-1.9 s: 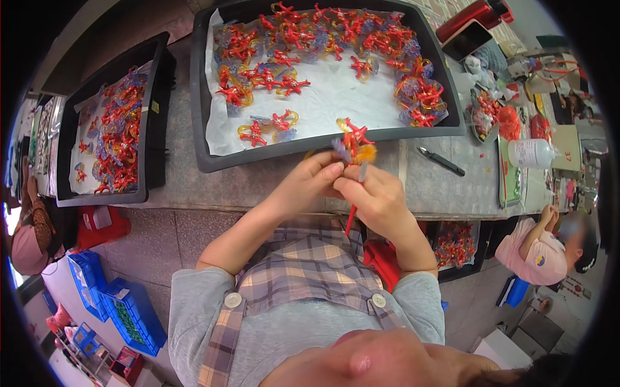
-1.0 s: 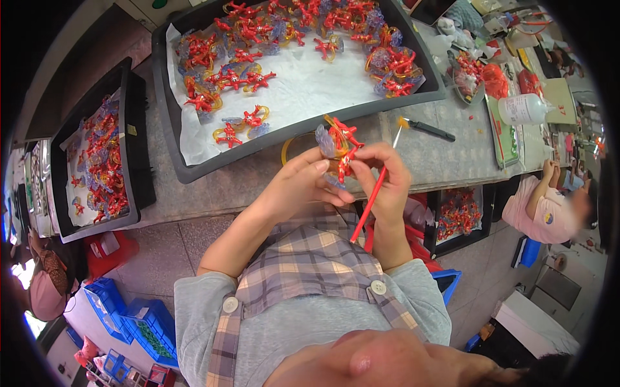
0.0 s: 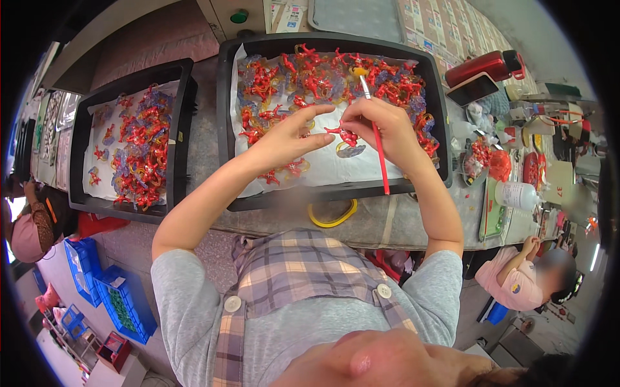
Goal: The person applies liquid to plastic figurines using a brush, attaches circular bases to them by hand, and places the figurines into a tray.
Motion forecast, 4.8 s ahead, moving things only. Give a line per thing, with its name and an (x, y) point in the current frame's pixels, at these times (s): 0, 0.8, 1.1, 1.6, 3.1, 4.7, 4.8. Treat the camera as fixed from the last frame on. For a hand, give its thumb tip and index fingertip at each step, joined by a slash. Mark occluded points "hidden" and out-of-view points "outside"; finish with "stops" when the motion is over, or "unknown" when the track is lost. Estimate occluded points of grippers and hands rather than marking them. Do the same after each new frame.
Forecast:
red-handled paintbrush: (376, 134) (383, 171) (373, 180) (405, 180) (367, 175) (363, 200) (369, 200)
red figurine with blue base: (347, 140) (336, 155) (333, 151) (330, 152) (334, 154) (321, 162) (321, 162)
left hand: (329, 139)/(329, 110) (325, 154)/(331, 132) (322, 141)/(335, 130) (327, 178)/(329, 125) (324, 162)/(329, 144) (329, 180)/(332, 143) (326, 177)/(331, 144)
right hand: (347, 125)/(348, 117) (345, 157)/(351, 143) (341, 162)/(347, 152) (411, 171)/(370, 167) (328, 169)/(337, 138) (334, 182)/(344, 173) (335, 181)/(346, 171)

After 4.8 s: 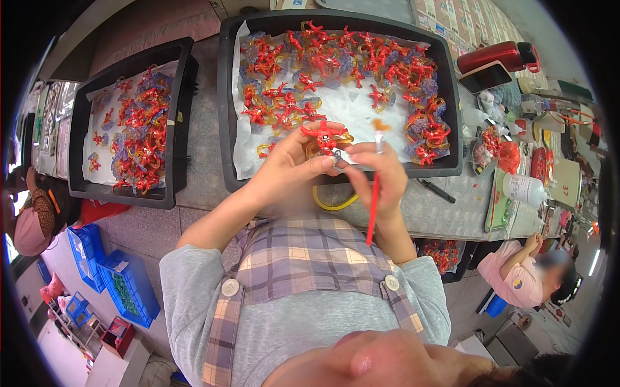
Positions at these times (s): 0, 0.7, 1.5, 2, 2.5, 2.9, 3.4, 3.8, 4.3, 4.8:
red-handled paintbrush: (376, 184) (386, 172) (379, 190) (399, 228) (409, 232) (365, 205) (367, 207) (367, 202) (393, 205) (397, 222)
red figurine with blue base: (326, 142) (327, 154) (332, 157) (363, 185) (334, 198) (338, 212) (348, 220) (348, 221) (351, 207) (361, 196)
left hand: (331, 158)/(337, 124) (332, 178)/(340, 140) (336, 163)/(348, 153) (367, 189)/(373, 188) (344, 206)/(337, 206) (343, 218)/(336, 207) (351, 232)/(350, 222) (351, 233)/(349, 222) (358, 211)/(355, 210) (360, 180)/(370, 192)
right hand: (341, 163)/(353, 153) (351, 152)/(353, 146) (345, 169)/(356, 166) (370, 201)/(384, 198) (408, 203)/(403, 193) (359, 193)/(362, 189) (366, 195)/(369, 194) (364, 198)/(369, 197) (386, 195)/(387, 194) (380, 206)/(381, 202)

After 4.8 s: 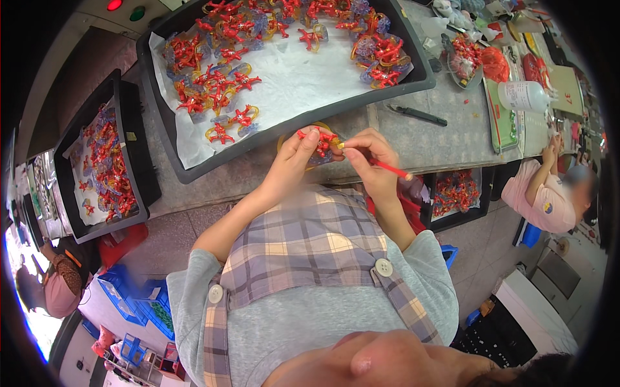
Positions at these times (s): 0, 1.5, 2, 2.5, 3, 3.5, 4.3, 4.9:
red-handled paintbrush: (373, 162) (370, 163) (364, 181) (368, 205) (361, 173) (360, 169) (363, 178) (371, 181)
red figurine with blue base: (323, 145) (319, 146) (318, 149) (307, 165) (307, 160) (306, 160) (309, 162) (321, 159)
left hand: (314, 127)/(334, 139) (315, 133)/(330, 139) (325, 154)/(326, 141) (315, 163)/(306, 119) (314, 150)/(303, 116) (326, 161)/(309, 104) (327, 159)/(324, 114) (321, 161)/(325, 117)
right hand: (346, 149)/(345, 144) (339, 142)/(349, 139) (339, 147)/(345, 140) (328, 179)/(338, 166) (323, 161)/(329, 143) (322, 161)/(327, 155) (321, 168)/(331, 160) (332, 166)/(345, 160)

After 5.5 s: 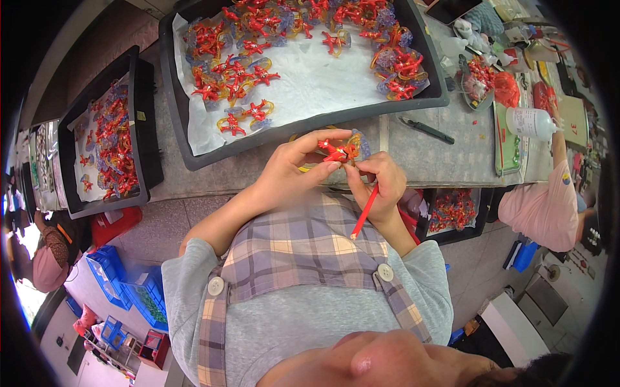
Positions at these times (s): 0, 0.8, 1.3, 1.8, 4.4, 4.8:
red-handled paintbrush: (374, 193) (391, 187) (341, 182) (462, 192) (440, 225) (466, 242)
red figurine with blue base: (344, 152) (337, 154) (308, 149) (463, 146) hidden hidden
left hand: (337, 166)/(346, 131) (329, 161)/(345, 129) (310, 147)/(312, 144) (340, 149)/(344, 134) outside outside
right hand: (346, 165)/(360, 166) (353, 165)/(358, 154) (325, 160)/(336, 151) (461, 162)/(464, 165) (453, 204)/(454, 207) (470, 228)/(468, 229)

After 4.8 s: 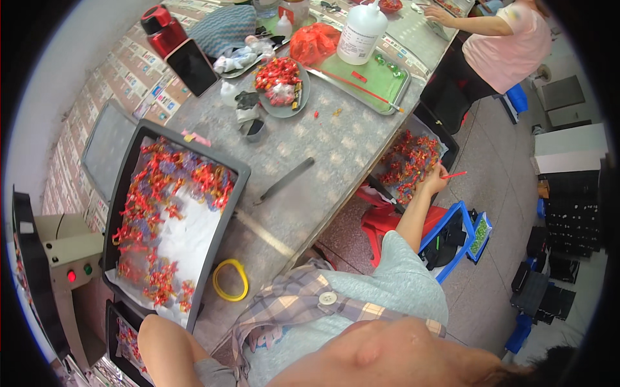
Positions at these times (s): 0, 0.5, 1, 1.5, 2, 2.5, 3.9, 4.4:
red-handled paintbrush: (449, 176) (396, 153) (254, 220) (214, 258) (340, 165) (403, 122) (215, 264) (221, 277)
red figurine with blue base: hidden (354, 149) (226, 249) (216, 291) (324, 153) hidden hidden hidden
right hand: (438, 162)/(438, 164) (364, 141)/(366, 140) (229, 242)/(232, 235) (202, 279)/(205, 276) (328, 145)/(329, 148) (381, 103)/(372, 99) (202, 277)/(197, 274) (204, 285)/(201, 280)

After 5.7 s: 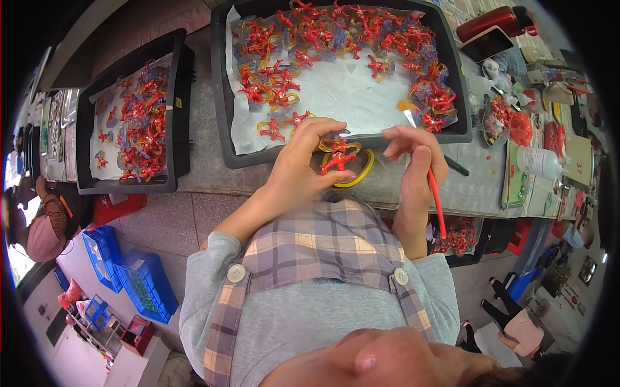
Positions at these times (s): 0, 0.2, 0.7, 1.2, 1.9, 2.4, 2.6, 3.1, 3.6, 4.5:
red-handled paintbrush: (428, 169) (408, 162) (410, 167) (398, 159) (317, 136) (385, 145) (398, 160) (393, 178) (412, 187) (394, 168)
red figurine with blue base: (337, 153) (338, 152) (335, 151) (343, 151) (197, 132) (308, 159) (328, 176) (328, 188) (330, 184) hidden
red figurine with blue base: (298, 119) (298, 119) (298, 119) (298, 119) (302, 122) (340, 131) (343, 138) (341, 144) (336, 149) (341, 158)
left hand: (350, 175)/(342, 124) (351, 171)/(347, 122) (349, 173)/(342, 119) (348, 171)/(346, 116) (160, 118)/(177, 123) (339, 167)/(329, 99) (347, 172)/(346, 118) (343, 172)/(345, 118) (348, 174)/(346, 118) (354, 186)/(354, 131)
right hand: (396, 146)/(385, 142) (390, 138)/(377, 125) (376, 143)/(375, 134) (355, 158)/(367, 135) (317, 113)/(313, 110) (362, 129)/(363, 121) (361, 143)/(368, 130) (362, 160)/(362, 154) (417, 189)/(373, 166) (351, 163)/(363, 146)

